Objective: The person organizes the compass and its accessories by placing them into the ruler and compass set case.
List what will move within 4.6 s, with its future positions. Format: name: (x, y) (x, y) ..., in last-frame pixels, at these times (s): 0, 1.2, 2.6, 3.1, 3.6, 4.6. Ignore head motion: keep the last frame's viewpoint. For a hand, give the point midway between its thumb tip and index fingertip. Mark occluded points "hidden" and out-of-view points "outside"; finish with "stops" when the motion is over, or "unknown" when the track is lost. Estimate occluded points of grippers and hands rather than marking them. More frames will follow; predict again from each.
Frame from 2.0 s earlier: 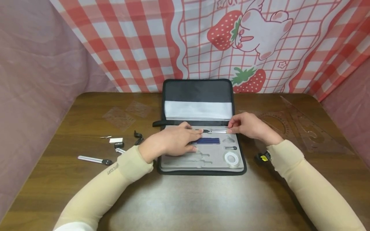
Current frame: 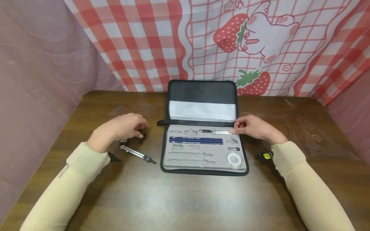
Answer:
black angled compass attachment: (142, 132) (183, 125) (211, 131) (226, 137) (228, 139) (232, 139)
left hand: (149, 133) (186, 128) (212, 132) (224, 146) (219, 158) (228, 156)
right hand: (236, 131) (236, 131) (215, 132) (232, 138) (234, 140) (238, 141)

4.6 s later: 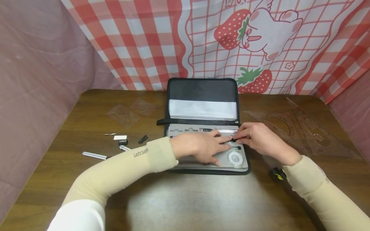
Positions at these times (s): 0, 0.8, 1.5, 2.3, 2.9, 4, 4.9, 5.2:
small black lead case: (143, 139) (143, 139) (143, 139) hidden hidden (184, 142) (196, 145) (195, 145)
left hand: (230, 156) (230, 155) (230, 155) (178, 133) (151, 139) (188, 143) (199, 140) (198, 140)
right hand: (239, 141) (245, 144) (245, 144) (235, 148) stops

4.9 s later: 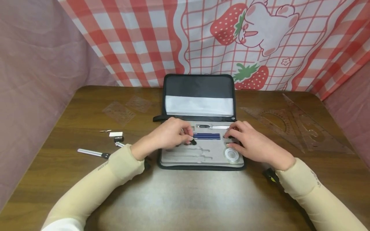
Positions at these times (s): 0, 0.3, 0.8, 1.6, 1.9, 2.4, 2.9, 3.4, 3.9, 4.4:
left hand: (196, 137) (195, 136) (193, 141) (190, 147) (191, 151) (192, 152) (192, 151) (190, 147) (189, 148) (196, 151)

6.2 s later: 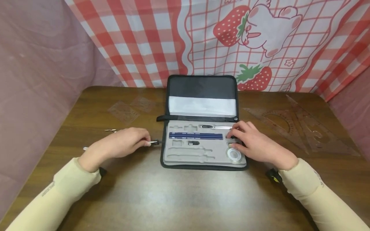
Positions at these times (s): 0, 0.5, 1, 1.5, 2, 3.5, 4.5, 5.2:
silver compass with black head: (146, 143) (173, 148) (187, 148) (197, 151) (194, 157) stops
left hand: (154, 144) (182, 145) (195, 147) (201, 151) (196, 156) (186, 151) stops
right hand: (233, 143) (233, 143) (227, 139) (213, 151) (213, 156) (208, 159) (206, 158) (208, 154)

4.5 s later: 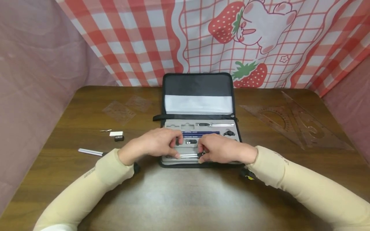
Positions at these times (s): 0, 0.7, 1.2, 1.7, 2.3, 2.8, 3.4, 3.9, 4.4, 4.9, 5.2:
silver divider compass with black head: (92, 152) (92, 152) (92, 152) (105, 154) (104, 153) (135, 144) (191, 147) stops
left hand: (184, 150) (183, 149) (160, 138) (112, 149) (105, 154) (138, 147) (193, 145) (195, 147) (192, 148) (193, 153) (194, 153)
right hand: (203, 156) (205, 152) (222, 153) (223, 154) (223, 153) (222, 153) (217, 150) (213, 149) (210, 152) (210, 154) (206, 154)

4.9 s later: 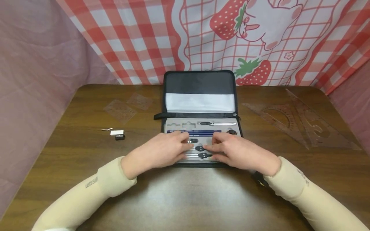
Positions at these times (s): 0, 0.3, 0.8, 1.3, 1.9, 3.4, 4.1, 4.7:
black pencil sharpener: (120, 137) (120, 137) (120, 137) (120, 136) (120, 136) (177, 141) stops
left hand: (194, 153) (195, 152) (194, 155) (171, 141) (124, 137) (180, 143) (178, 144) (132, 128)

